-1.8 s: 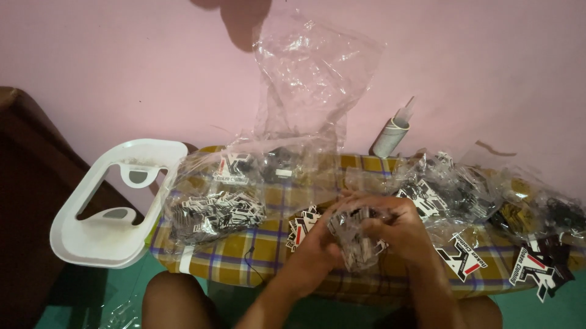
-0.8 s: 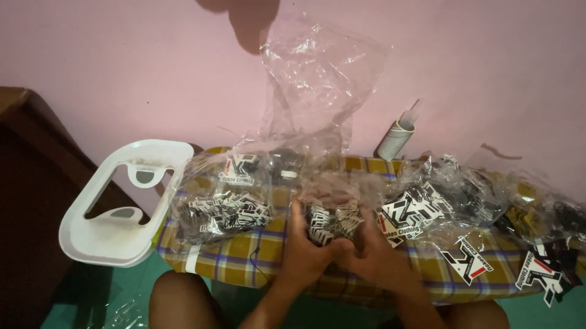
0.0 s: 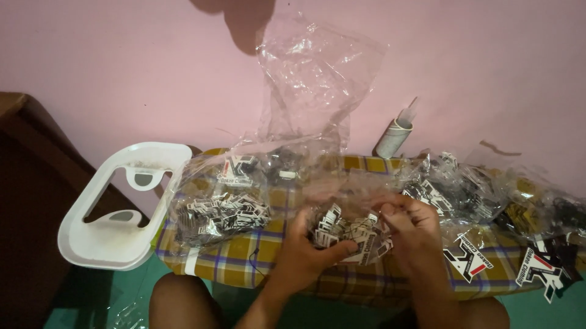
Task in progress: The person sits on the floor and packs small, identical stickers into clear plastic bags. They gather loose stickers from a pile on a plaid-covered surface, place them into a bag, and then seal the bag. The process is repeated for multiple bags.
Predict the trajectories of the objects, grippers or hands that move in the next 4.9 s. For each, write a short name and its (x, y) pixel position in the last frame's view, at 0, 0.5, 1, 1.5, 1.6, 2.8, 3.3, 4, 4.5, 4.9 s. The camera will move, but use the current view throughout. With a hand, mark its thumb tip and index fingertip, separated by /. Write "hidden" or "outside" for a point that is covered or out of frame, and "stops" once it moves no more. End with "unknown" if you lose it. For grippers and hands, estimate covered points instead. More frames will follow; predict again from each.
small clear bag of stickers: (350, 232) (364, 231) (370, 242) (341, 229) (338, 229) (332, 225) (337, 224) (343, 229) (340, 241) (336, 249)
left hand: (355, 243)/(331, 210) (369, 258)/(349, 205) (373, 267)/(365, 222) (352, 244)/(330, 213) (349, 243)/(329, 214) (356, 247)/(311, 191) (355, 245)/(320, 201) (346, 254)/(332, 213) (312, 227)/(322, 225) (312, 231)/(320, 235)
right hand: (382, 208)/(373, 205) (418, 237)/(413, 180) (412, 259)/(432, 213) (363, 229)/(363, 210) (362, 228)/(358, 209) (360, 226)/(362, 224) (377, 227)/(381, 196) (362, 240)/(365, 216) (379, 228)/(380, 230) (378, 251)/(382, 258)

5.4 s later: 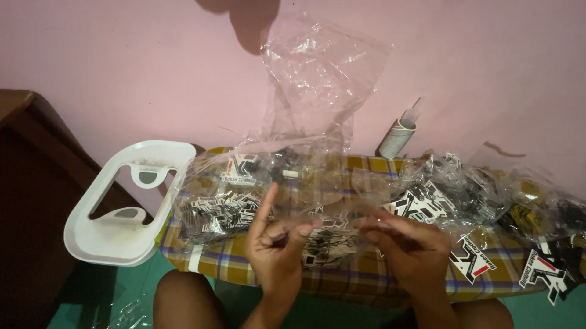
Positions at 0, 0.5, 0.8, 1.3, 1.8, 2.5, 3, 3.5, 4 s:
small clear bag of stickers: (331, 241) (334, 255) (327, 270) (313, 276) (308, 256) (334, 240) (354, 240) (395, 147) (373, 169)
left hand: (308, 224)/(274, 189) (301, 236)/(306, 234) (286, 249)/(291, 240) (259, 233)/(258, 224) (255, 234)/(246, 200) (330, 278)/(289, 196) (356, 273)/(340, 224) (313, 228)/(305, 209) (298, 219)/(294, 217)
right hand: (369, 233)/(374, 217) (373, 252)/(372, 230) (366, 270)/(362, 265) (328, 325)/(328, 265) (334, 282)/(335, 247) (349, 263)/(353, 220) (353, 266)/(350, 216) (394, 143)/(407, 126) (366, 166)/(372, 154)

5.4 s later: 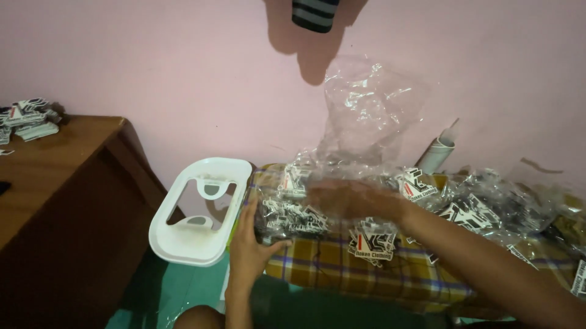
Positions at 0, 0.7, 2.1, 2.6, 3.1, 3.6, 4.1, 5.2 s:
large clear plastic bag: (320, 199) (319, 197) (315, 195) (310, 189) (279, 160) (235, 171) (258, 184) (307, 213)
bunch of loose logo stickers: (302, 218) (299, 218) (300, 212) (431, 173) (432, 204) (340, 205) (319, 231) (319, 231)
small clear bag of stickers and black strings: (273, 221) (273, 221) (273, 221) (273, 212) (267, 205) (264, 207) (259, 210) (267, 223)
left hand: (292, 244)/(255, 198) (284, 242)/(260, 197) (277, 239)/(257, 196) (281, 227)/(253, 197) (258, 223)/(250, 206) (249, 228)/(242, 207) (249, 232)/(239, 208) (271, 245)/(246, 205)
right hand: (327, 211)/(312, 206) (315, 228)/(285, 200) (304, 221)/(302, 194) (429, 171)/(461, 166) (419, 205)/(441, 182) (327, 201)/(337, 188) (333, 215)/(335, 208) (277, 243)/(251, 203)

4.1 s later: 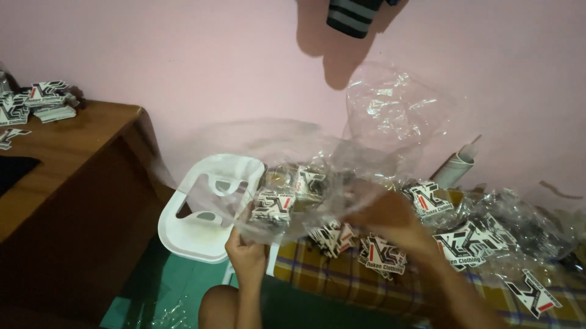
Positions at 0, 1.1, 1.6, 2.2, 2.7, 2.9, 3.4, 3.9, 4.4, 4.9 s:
large clear plastic bag: (275, 183) (324, 216) (318, 208) (303, 196) (243, 146) (252, 146) (238, 156) (286, 154) stops
small clear bag of stickers and black strings: (273, 208) (281, 223) (304, 202) (391, 185) (419, 194) (393, 203) (395, 199) (417, 216) (402, 239) (403, 285)
left hand: (262, 230)/(253, 204) (285, 246)/(261, 203) (252, 223)/(249, 208) (230, 221)/(238, 225) (230, 219)/(246, 220) (232, 219)/(245, 234) (201, 232)/(192, 216) (228, 203)/(209, 198) (329, 244)/(307, 221) (374, 281)/(387, 257)
right hand: (350, 221)/(352, 213) (291, 244)/(267, 201) (333, 222)/(306, 217) (395, 212)/(368, 195) (416, 214)/(415, 186) (385, 225)/(399, 198) (383, 218)/(389, 189) (419, 217)/(442, 194) (412, 240)/(407, 224) (420, 328)/(454, 239)

